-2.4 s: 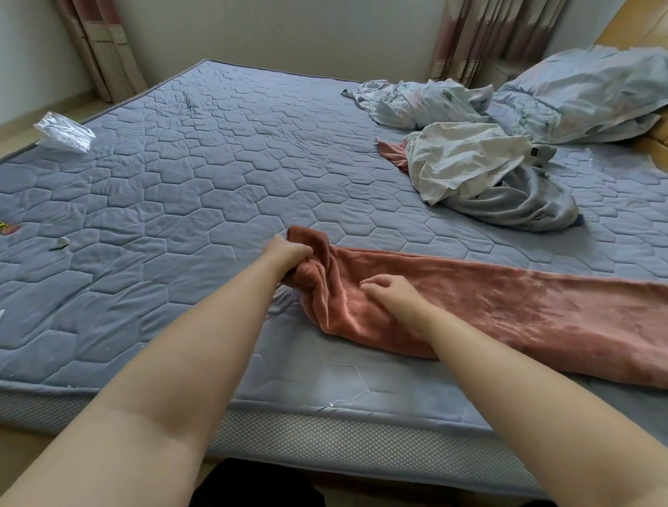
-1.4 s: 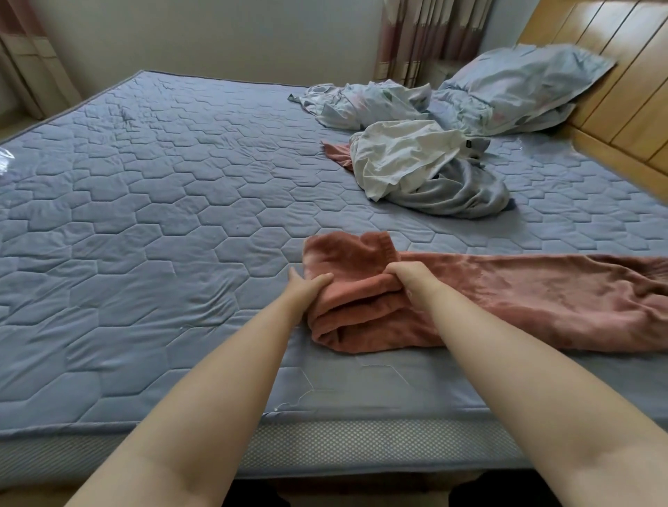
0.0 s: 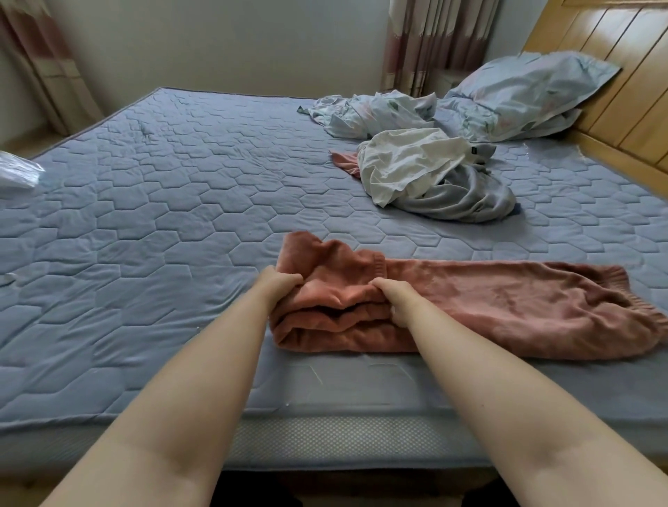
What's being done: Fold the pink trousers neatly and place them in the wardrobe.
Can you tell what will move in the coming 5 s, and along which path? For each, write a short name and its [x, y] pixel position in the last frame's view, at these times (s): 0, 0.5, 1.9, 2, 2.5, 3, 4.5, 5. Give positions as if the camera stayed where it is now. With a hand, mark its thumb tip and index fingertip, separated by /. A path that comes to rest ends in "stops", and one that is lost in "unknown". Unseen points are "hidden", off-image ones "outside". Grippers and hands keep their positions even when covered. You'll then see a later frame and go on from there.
pink fleece trousers: [464, 305] [481, 305] [485, 300] [485, 298] [496, 306] [445, 300] [525, 304] [517, 306]
left hand: [306, 278]/[289, 276] [338, 258]/[320, 244] [322, 266]/[332, 276] [350, 265]/[357, 278] [435, 275]/[402, 289] [353, 266]/[331, 264] [510, 303]/[492, 315] [502, 284]/[496, 263]
right hand: [366, 285]/[366, 289] [401, 279]/[402, 288] [392, 267]/[389, 259] [420, 268]/[417, 262] [504, 268]/[505, 264] [392, 283]/[393, 272] [573, 310]/[566, 304] [569, 278]/[598, 276]

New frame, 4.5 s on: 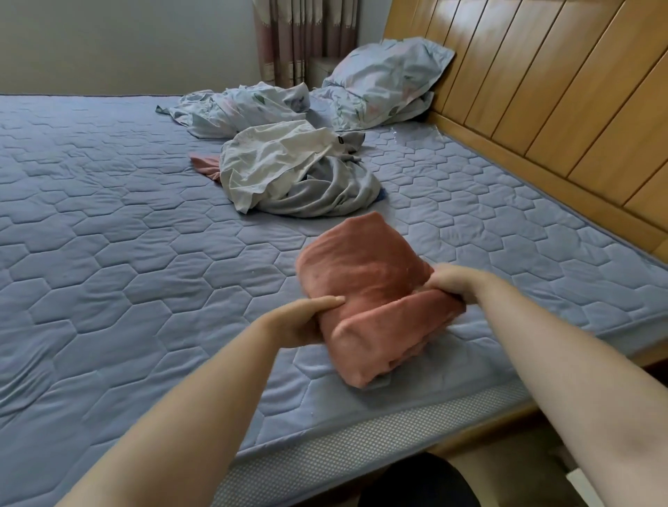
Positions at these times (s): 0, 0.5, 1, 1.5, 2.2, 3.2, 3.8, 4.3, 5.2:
pink fleece trousers: [374, 297] [364, 302] [368, 302] [369, 310] [370, 313] [373, 319] [370, 316] [368, 306] [371, 311]
left hand: [351, 303]/[348, 314] [344, 284]/[339, 261] [333, 289]/[322, 290] [319, 294]/[298, 306] [307, 322]/[290, 283] [366, 277]/[359, 261] [363, 270]/[354, 255] [383, 284]/[376, 260] [380, 289]/[372, 265]
right hand: [415, 294]/[411, 288] [404, 264]/[430, 257] [426, 289]/[422, 283] [444, 295]/[460, 308] [453, 325]/[452, 318] [438, 249]/[439, 262] [392, 268]/[396, 263] [438, 255]/[443, 295] [435, 302]/[427, 315]

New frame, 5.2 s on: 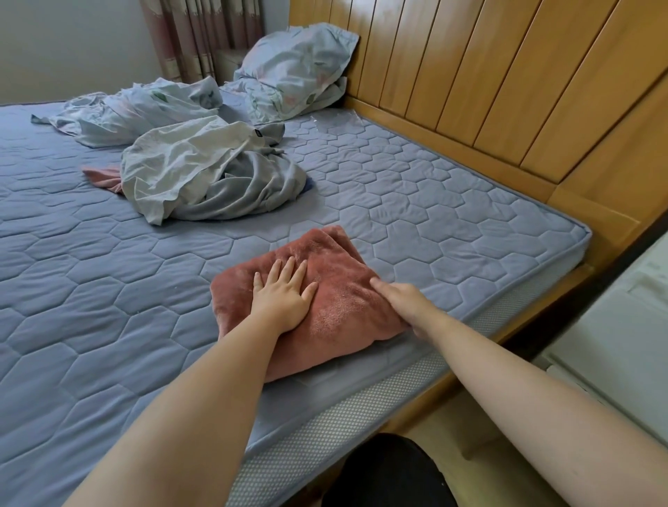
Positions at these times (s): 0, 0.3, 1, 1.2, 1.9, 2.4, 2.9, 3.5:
pink fleece trousers: [310, 303] [312, 302] [303, 304] [301, 309] [382, 204] hidden hidden hidden
left hand: [315, 279]/[304, 257] [317, 282]/[306, 258] [250, 283]/[248, 314] [265, 296]/[263, 320] [337, 162]/[325, 190] unknown
right hand: [370, 282]/[366, 296] [395, 290]/[394, 277] [351, 245]/[340, 275] [321, 284]/[335, 299] [430, 190]/[427, 210] unknown

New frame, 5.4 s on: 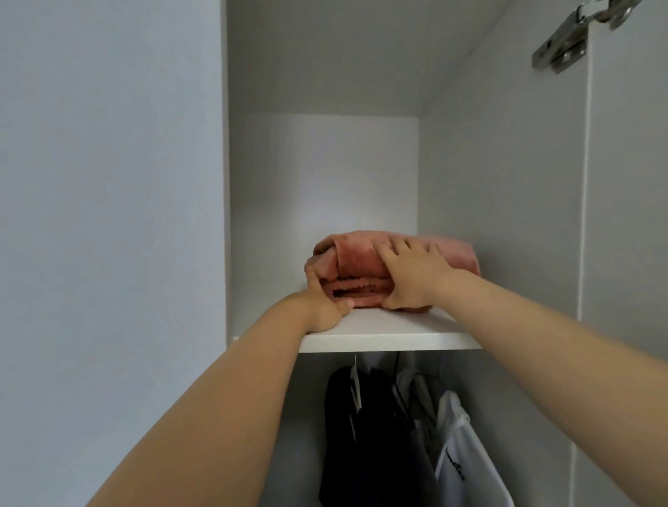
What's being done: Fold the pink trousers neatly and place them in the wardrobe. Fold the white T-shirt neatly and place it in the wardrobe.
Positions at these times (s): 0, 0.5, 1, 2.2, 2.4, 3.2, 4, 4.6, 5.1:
pink fleece trousers: [388, 269] [387, 260] [386, 254] [420, 273] [420, 273] hidden hidden hidden hidden

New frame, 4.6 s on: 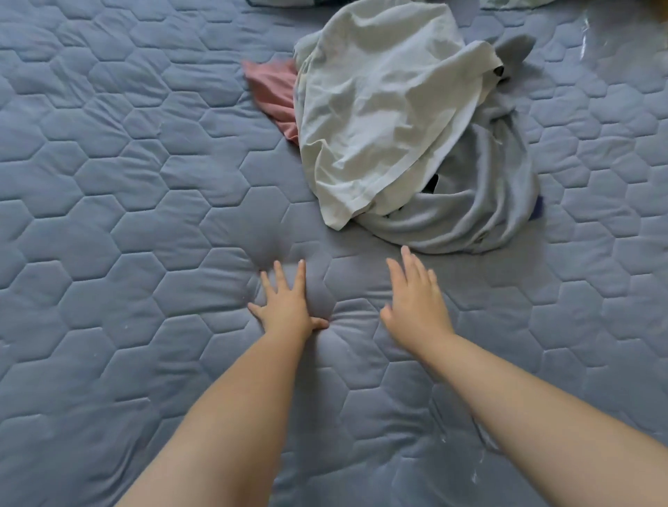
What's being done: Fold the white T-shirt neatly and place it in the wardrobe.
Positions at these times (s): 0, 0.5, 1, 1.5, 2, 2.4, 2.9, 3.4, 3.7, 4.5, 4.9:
white T-shirt: [386, 105] [398, 116] [395, 154] [416, 211] [651, 304] outside hidden hidden hidden hidden hidden
grey garment: [480, 188] [480, 188] [480, 188] [568, 169] hidden hidden hidden hidden hidden hidden hidden
left hand: [331, 319]/[300, 256] [334, 314]/[301, 250] [332, 311]/[301, 250] [425, 389]/[422, 283] unknown
right hand: [387, 300]/[392, 252] [363, 203]/[356, 192] [383, 292]/[380, 294] [551, 411]/[568, 446] unknown

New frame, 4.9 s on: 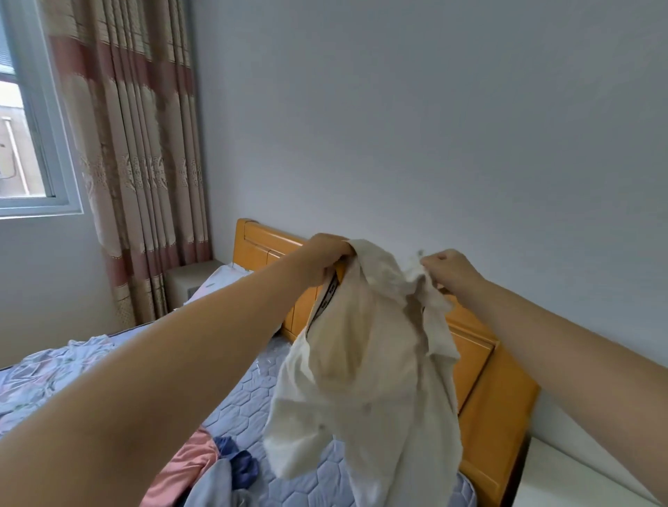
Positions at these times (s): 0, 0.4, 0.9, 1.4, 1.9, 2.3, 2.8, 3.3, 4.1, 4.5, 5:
white T-shirt: [371, 371] [355, 403] [346, 430] [359, 417] [341, 457] [277, 484] outside outside outside outside outside
left hand: [355, 254]/[355, 257] [362, 297]/[364, 293] [317, 315]/[307, 320] [287, 296]/[289, 306] [270, 379]/[263, 366] [206, 371]/[204, 386] outside outside [208, 482]/[177, 465] outside outside
right hand: [419, 260]/[422, 265] [375, 312]/[374, 314] [368, 323]/[375, 317] [429, 298]/[426, 301] [421, 374]/[426, 366] [336, 353]/[329, 364] [164, 450]/[170, 462] [218, 504]/[231, 505] [242, 463]/[254, 443] outside outside

